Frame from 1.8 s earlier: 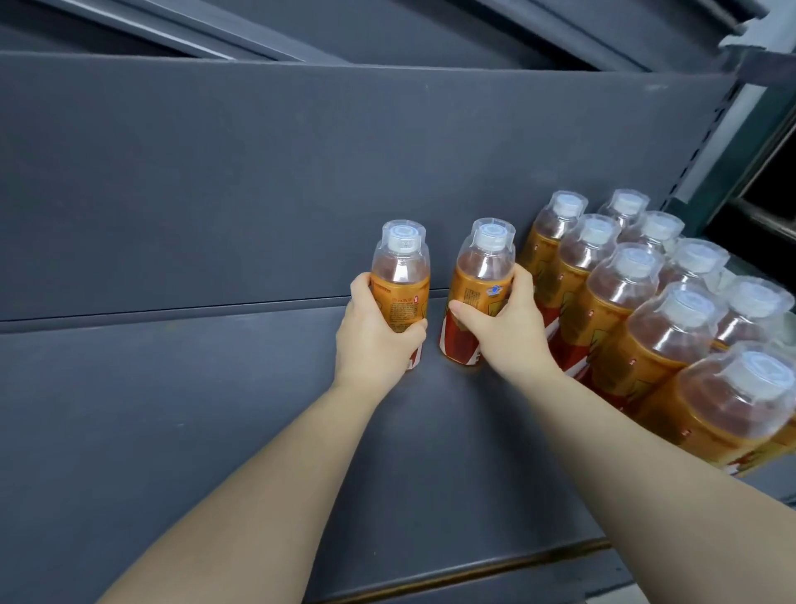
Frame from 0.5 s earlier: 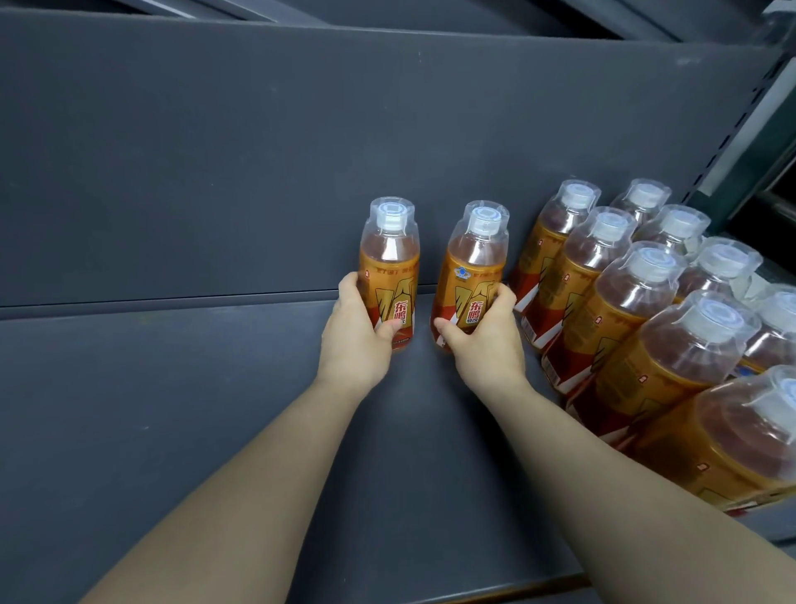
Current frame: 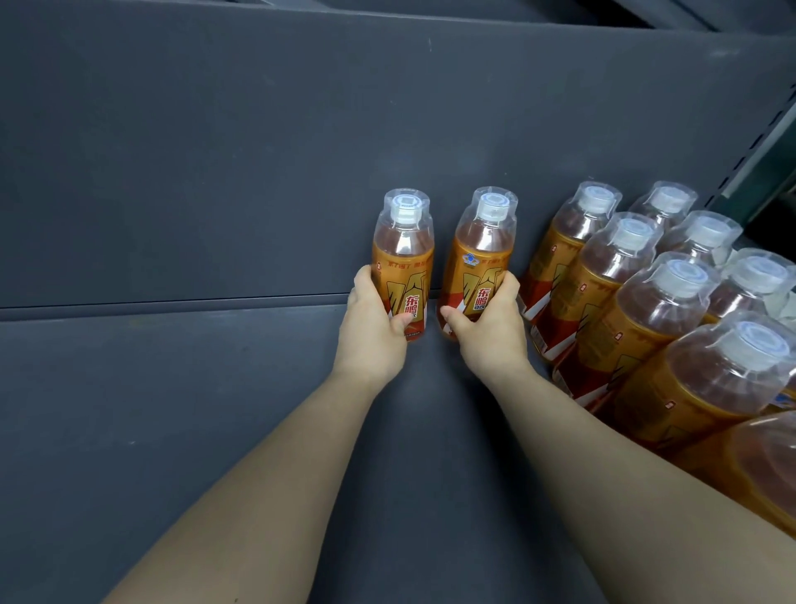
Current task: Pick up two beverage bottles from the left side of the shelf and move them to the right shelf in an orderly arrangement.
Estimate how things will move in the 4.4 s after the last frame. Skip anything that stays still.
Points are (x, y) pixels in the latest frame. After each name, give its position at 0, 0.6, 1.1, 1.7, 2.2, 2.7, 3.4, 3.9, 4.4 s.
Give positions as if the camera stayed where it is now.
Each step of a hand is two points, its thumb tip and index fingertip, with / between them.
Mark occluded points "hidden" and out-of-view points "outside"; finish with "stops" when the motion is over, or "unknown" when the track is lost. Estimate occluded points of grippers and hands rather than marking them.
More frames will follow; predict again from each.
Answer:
left hand: (408, 311)/(377, 265) (398, 305)/(374, 259) (400, 305)/(352, 251) (372, 348)/(350, 310) (274, 429)/(236, 376) outside unknown
right hand: (444, 305)/(492, 270) (440, 300)/(486, 268) (431, 299)/(500, 263) (418, 347)/(445, 318) (324, 415)/(351, 353) outside/(35, 507) unknown

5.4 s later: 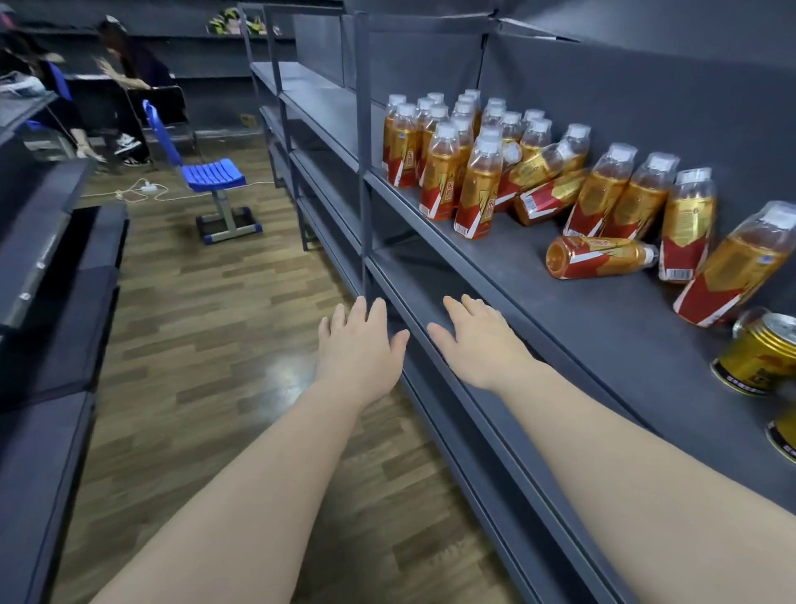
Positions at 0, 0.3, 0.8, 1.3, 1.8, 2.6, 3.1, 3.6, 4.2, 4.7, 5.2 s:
orange drink bottle with clear cap: (599, 257) (599, 257) (599, 257) (599, 257) (613, 248) (618, 237) (624, 231) (622, 234) (626, 232) (657, 252) outside
orange drink bottle with clear cap: (736, 265) (736, 265) (736, 265) (736, 265) (741, 261) (743, 271) (708, 268) (707, 269) (699, 266) (736, 309) outside
left hand: (401, 329)/(376, 301) (429, 277)/(407, 252) (526, 243)/(510, 225) (607, 242)/(607, 219) (623, 267)/(624, 234) (618, 255)/(612, 224) (641, 246)/(626, 199) (631, 261)/(614, 220) (635, 256)/(613, 223) (659, 280)/(652, 246) outside
right hand: (434, 323)/(450, 295) (456, 270)/(470, 250) (549, 232)/(568, 219) (623, 246)/(651, 241) (688, 267)/(759, 275) (702, 263)/(757, 278) (668, 261)/(731, 271) (663, 261)/(732, 271) (660, 258)/(722, 265) (681, 291)/(764, 313) outside

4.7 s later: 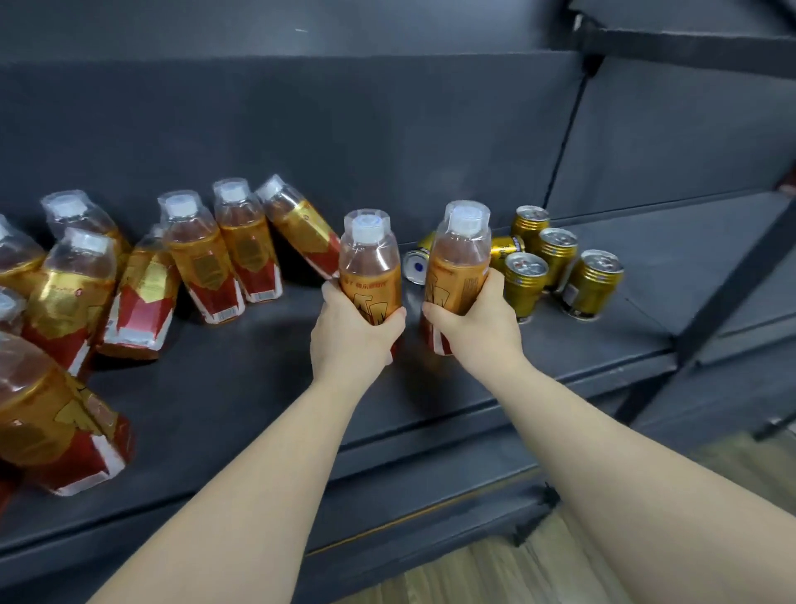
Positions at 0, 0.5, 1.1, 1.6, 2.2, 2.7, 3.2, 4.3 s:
orange drink bottle with clear cap: (369, 281) (615, 311) outside outside outside outside outside outside
orange drink bottle with clear cap: (455, 276) (732, 345) outside outside outside outside outside outside
left hand: (402, 303)/(352, 278) (658, 347)/(593, 300) outside outside outside outside outside outside
right hand: (426, 297)/(473, 267) (683, 358)/(754, 352) outside outside outside outside outside outside

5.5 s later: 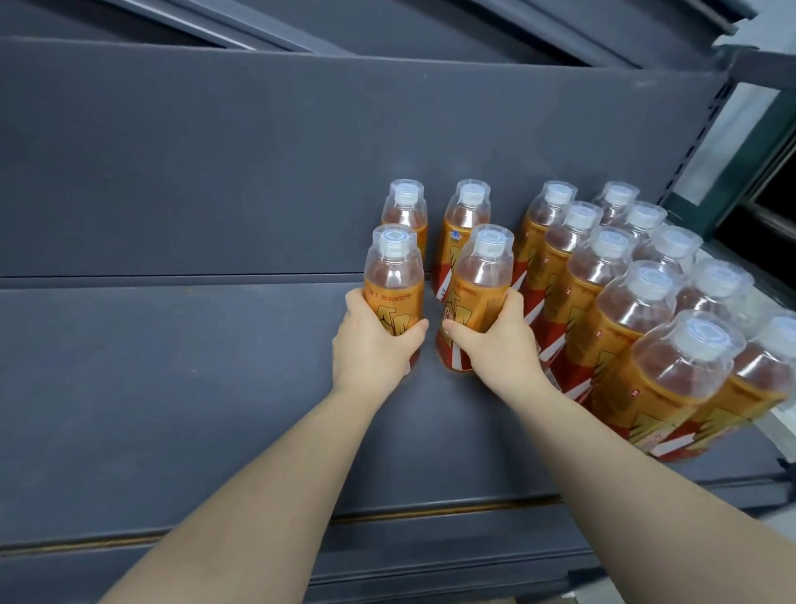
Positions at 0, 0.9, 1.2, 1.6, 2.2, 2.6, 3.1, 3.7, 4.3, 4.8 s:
orange drink bottle with clear cap: (394, 296) (401, 283) (403, 281) (403, 277) (403, 271) (403, 271) (400, 270) (402, 286) (402, 286) hidden
orange drink bottle with clear cap: (476, 298) (472, 279) (471, 276) (475, 272) (471, 266) (471, 265) (471, 266) (476, 272) hidden hidden
left hand: (426, 315)/(374, 290) (429, 324)/(387, 282) (438, 324)/(388, 278) (429, 318)/(390, 280) (429, 309)/(388, 275) (428, 311)/(387, 276) (433, 322)/(383, 287) (324, 354)/(286, 330) outside unknown
right hand: (445, 316)/(494, 282) (445, 304)/(488, 268) (440, 302)/(488, 270) (440, 297)/(494, 264) (444, 301)/(484, 267) (443, 301)/(483, 268) (438, 302)/(501, 271) (349, 359)/(350, 335) outside unknown

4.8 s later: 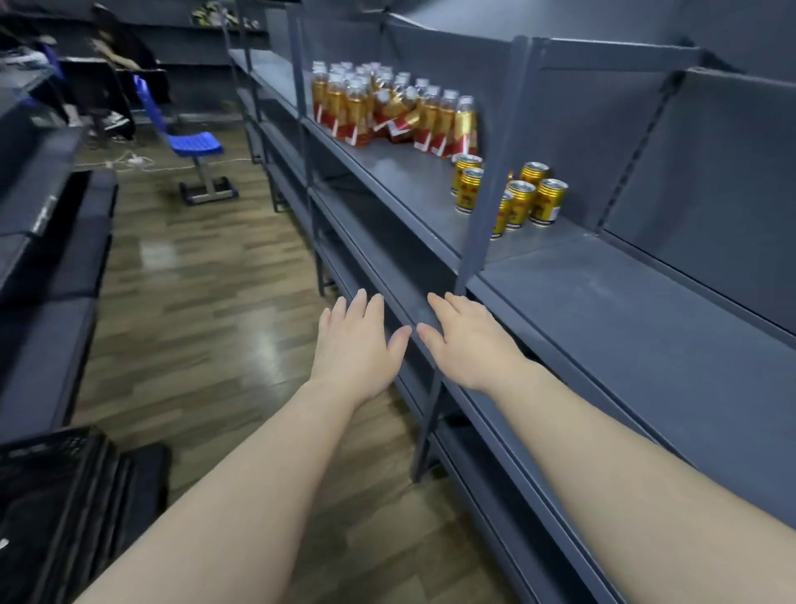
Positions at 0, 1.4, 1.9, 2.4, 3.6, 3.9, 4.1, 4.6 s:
orange drink bottle with clear cap: (338, 107) (338, 107) (338, 107) (338, 107) (339, 107) (339, 106) (342, 104) (377, 113)
orange drink bottle with clear cap: (357, 113) (357, 113) (357, 113) (357, 113) (359, 118) (359, 118) (366, 116) (398, 126)
left hand: (404, 325)/(374, 298) (276, 180)/(263, 174) (287, 161)/(279, 157) (316, 137)/(308, 130) (345, 117)/(332, 107) (344, 115)/(333, 108) (346, 113)/(337, 106) (376, 123)/(374, 116)
right hand: (422, 322)/(433, 293) (294, 180)/(305, 173) (301, 160)/(312, 153) (329, 133)/(338, 127) (347, 120)/(368, 111) (346, 120)/(365, 113) (353, 118)/(372, 112) (384, 126)/(404, 121)

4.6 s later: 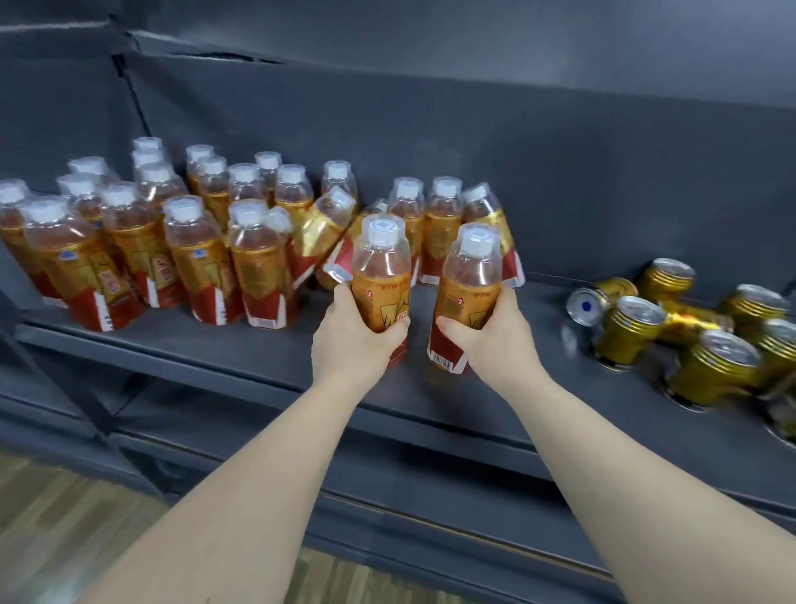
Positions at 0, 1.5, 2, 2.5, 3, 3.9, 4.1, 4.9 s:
orange drink bottle with clear cap: (381, 286) outside hidden hidden hidden hidden hidden outside
orange drink bottle with clear cap: (465, 299) outside hidden hidden hidden hidden hidden hidden
left hand: (408, 314)/(363, 290) outside unknown
right hand: (440, 313)/(475, 284) outside unknown

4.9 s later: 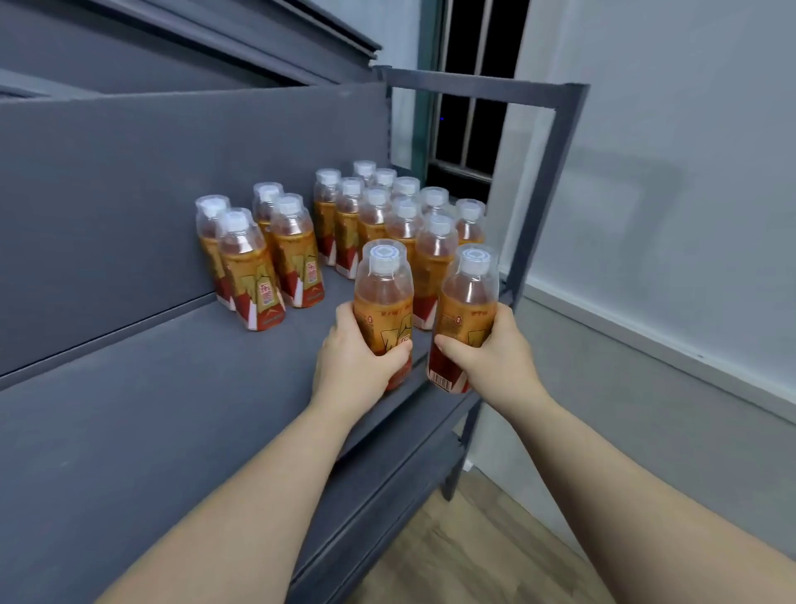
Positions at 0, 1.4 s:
orange drink bottle with clear cap: (383, 314) (269, 300)
orange drink bottle with clear cap: (463, 319) (333, 273)
left hand: (411, 339)/(364, 303) (306, 318)/(247, 300)
right hand: (439, 333)/(472, 301) (322, 304)/(344, 261)

